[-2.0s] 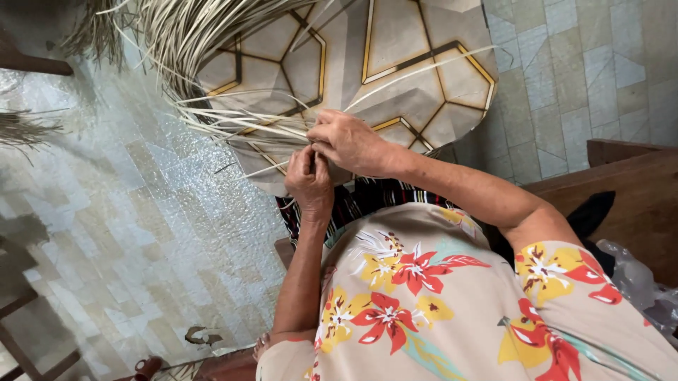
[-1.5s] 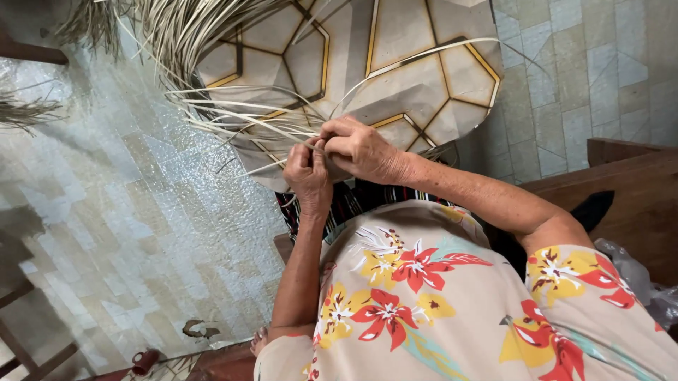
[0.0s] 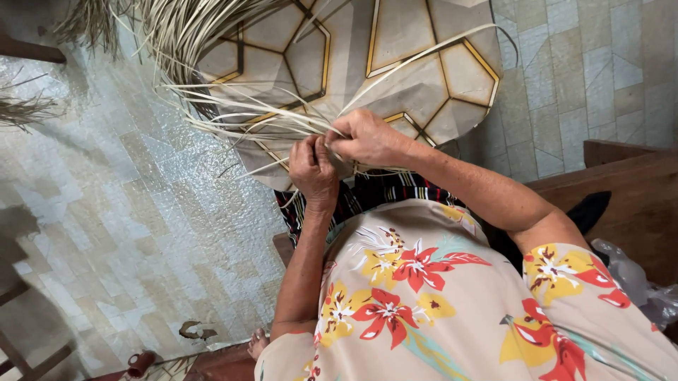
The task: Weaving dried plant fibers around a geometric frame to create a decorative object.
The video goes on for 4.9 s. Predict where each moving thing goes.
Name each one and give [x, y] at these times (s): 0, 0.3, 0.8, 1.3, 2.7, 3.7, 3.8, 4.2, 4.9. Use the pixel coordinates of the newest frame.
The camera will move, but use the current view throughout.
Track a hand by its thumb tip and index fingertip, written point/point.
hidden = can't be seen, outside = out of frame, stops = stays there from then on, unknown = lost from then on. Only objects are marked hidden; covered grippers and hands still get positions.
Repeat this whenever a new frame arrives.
partly woven bunch of dried fibers: [321, 138] [316, 136] [315, 131] [320, 132] [322, 123] [328, 136] [333, 135] [330, 131] [335, 156]
left hand: [320, 137]/[319, 137] [322, 141]/[320, 143] [322, 136]/[321, 139] [320, 132]/[319, 141] [321, 130]/[321, 133] [328, 135]/[324, 139] [332, 128]/[328, 128] [213, 102]/[186, 109] [298, 102]/[304, 94]
right hand: [335, 151]/[334, 153] [330, 146]/[314, 152] [315, 135]/[318, 131] [332, 149]/[329, 143] [333, 125]/[324, 122] [347, 161]/[338, 135] [346, 148]/[339, 142] [341, 142]/[338, 138] [340, 178]/[349, 126]

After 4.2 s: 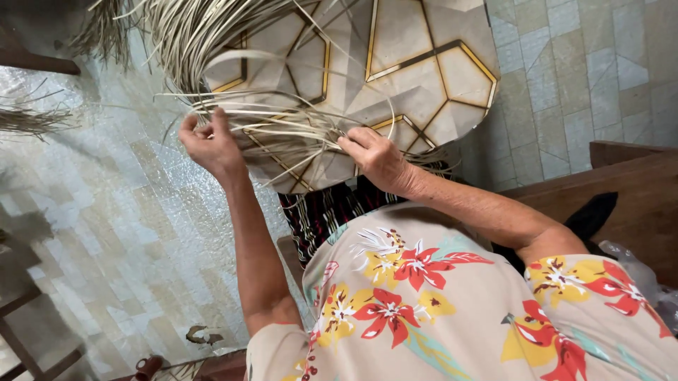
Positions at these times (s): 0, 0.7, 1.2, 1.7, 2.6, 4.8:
partly woven bunch of dried fibers: [331, 135] [335, 159] [342, 144] [345, 145] [334, 139] [330, 147]
single long dried fiber strand: hidden hidden hidden hidden outside [377, 89]
left hand: [217, 110]/[192, 117] [298, 108]/[304, 100] [226, 22]/[126, 31] [340, 127]/[330, 128] [328, 131]/[322, 138] [247, 84]/[188, 89]
right hand: [340, 146]/[338, 142] [340, 180]/[347, 130] [354, 165]/[363, 163] [349, 161]/[367, 167] outside/[308, 9] [485, 125]/[488, 121]

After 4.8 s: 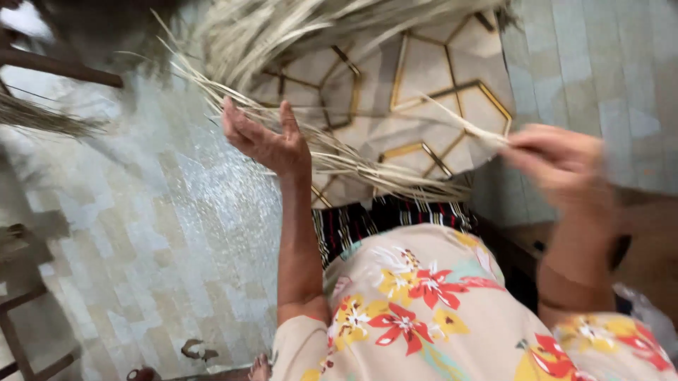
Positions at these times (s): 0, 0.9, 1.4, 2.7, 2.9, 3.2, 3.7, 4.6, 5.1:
partly woven bunch of dried fibers: [355, 169] [355, 169] [364, 164] [342, 164] [340, 163] [347, 167] [353, 164] [344, 156] [352, 162]
single long dried fiber strand: [408, 120] [383, 129] [438, 148] [411, 90] [408, 89] [405, 95] [409, 105] [409, 100] hidden
left hand: [292, 107]/[242, 107] [352, 186]/[348, 191] [354, 154]/[354, 155] [344, 169]/[346, 166] [343, 173]/[344, 169] [342, 165]/[344, 165] [347, 160]/[346, 162] [348, 159]/[349, 161] [349, 160]/[349, 168]
right hand: [506, 160]/[508, 156] [456, 113]/[449, 104] [377, 173]/[372, 167] [343, 167]/[343, 169] [342, 169]/[340, 164] [352, 177]/[358, 176] [362, 172]/[367, 172] [348, 164]/[336, 166] [365, 172]/[362, 172]

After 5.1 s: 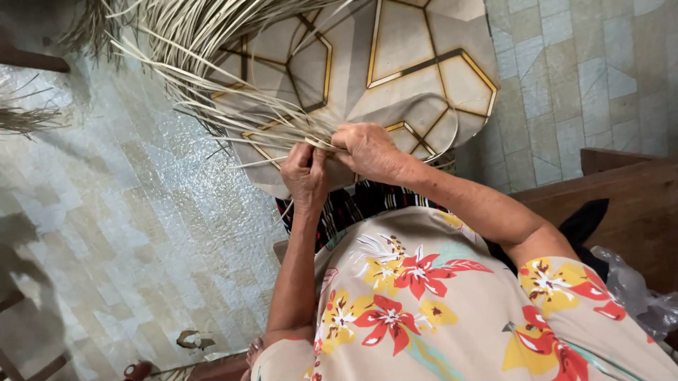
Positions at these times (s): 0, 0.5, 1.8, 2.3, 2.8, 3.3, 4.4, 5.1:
partly woven bunch of dried fibers: [324, 143] [333, 149] [333, 151] [333, 161] [356, 165] [345, 143] [343, 145] [336, 148]
left hand: [320, 142]/[321, 151] [327, 144]/[324, 149] [325, 150]/[323, 149] [301, 168]/[321, 175] outside [308, 138]/[305, 134] [334, 135]/[324, 147] [325, 132]/[316, 144]

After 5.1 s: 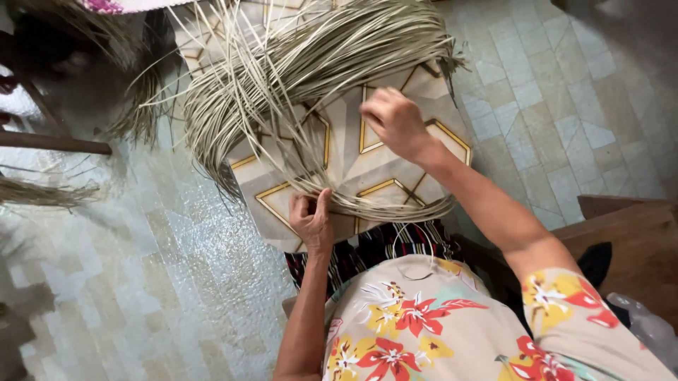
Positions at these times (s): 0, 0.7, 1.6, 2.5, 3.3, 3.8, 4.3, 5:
partly woven bunch of dried fibers: [334, 201] [336, 222] [336, 222] [336, 222] [336, 222] [336, 222] [336, 222] [333, 197]
single long dried fiber strand: hidden hidden [364, 140] [373, 174] [345, 202] [359, 170] [360, 162] [364, 163]
left hand: [327, 191]/[321, 201] [291, 206]/[305, 204] [313, 221]/[362, 208] [238, 129]/[231, 129] [338, 210]/[338, 198] [327, 232]/[323, 232] [320, 235]/[317, 239] [326, 202]/[325, 203]
right hand: [364, 114]/[367, 118] [346, 84]/[340, 87] [325, 240]/[345, 235] [524, 223]/[521, 229] [355, 207]/[353, 210] [380, 172]/[389, 174] [361, 235]/[356, 214] [350, 205]/[345, 201]

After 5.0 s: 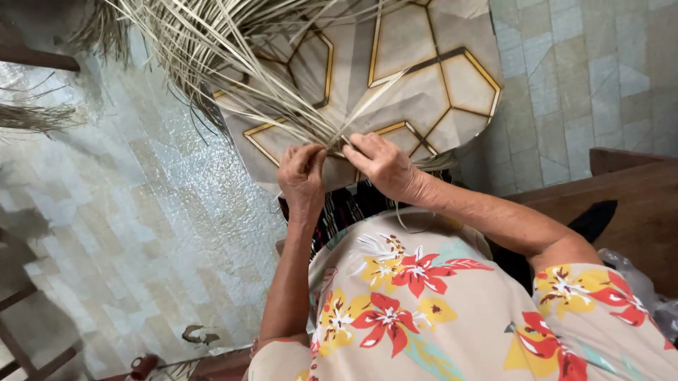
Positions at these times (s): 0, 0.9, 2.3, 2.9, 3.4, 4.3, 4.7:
partly woven bunch of dried fibers: [333, 144] [326, 145] [319, 141] [325, 140] [323, 139] [312, 133] [310, 132]
single long dried fiber strand: [371, 101] [363, 91] [363, 74] [372, 86] [373, 86] [381, 81] [380, 69]
right hand: [351, 151]/[345, 146] [346, 150]/[340, 147] [328, 155]/[329, 157] [336, 142]/[341, 139] [334, 148]/[337, 147] [316, 137]/[324, 135] [312, 135]/[318, 135]

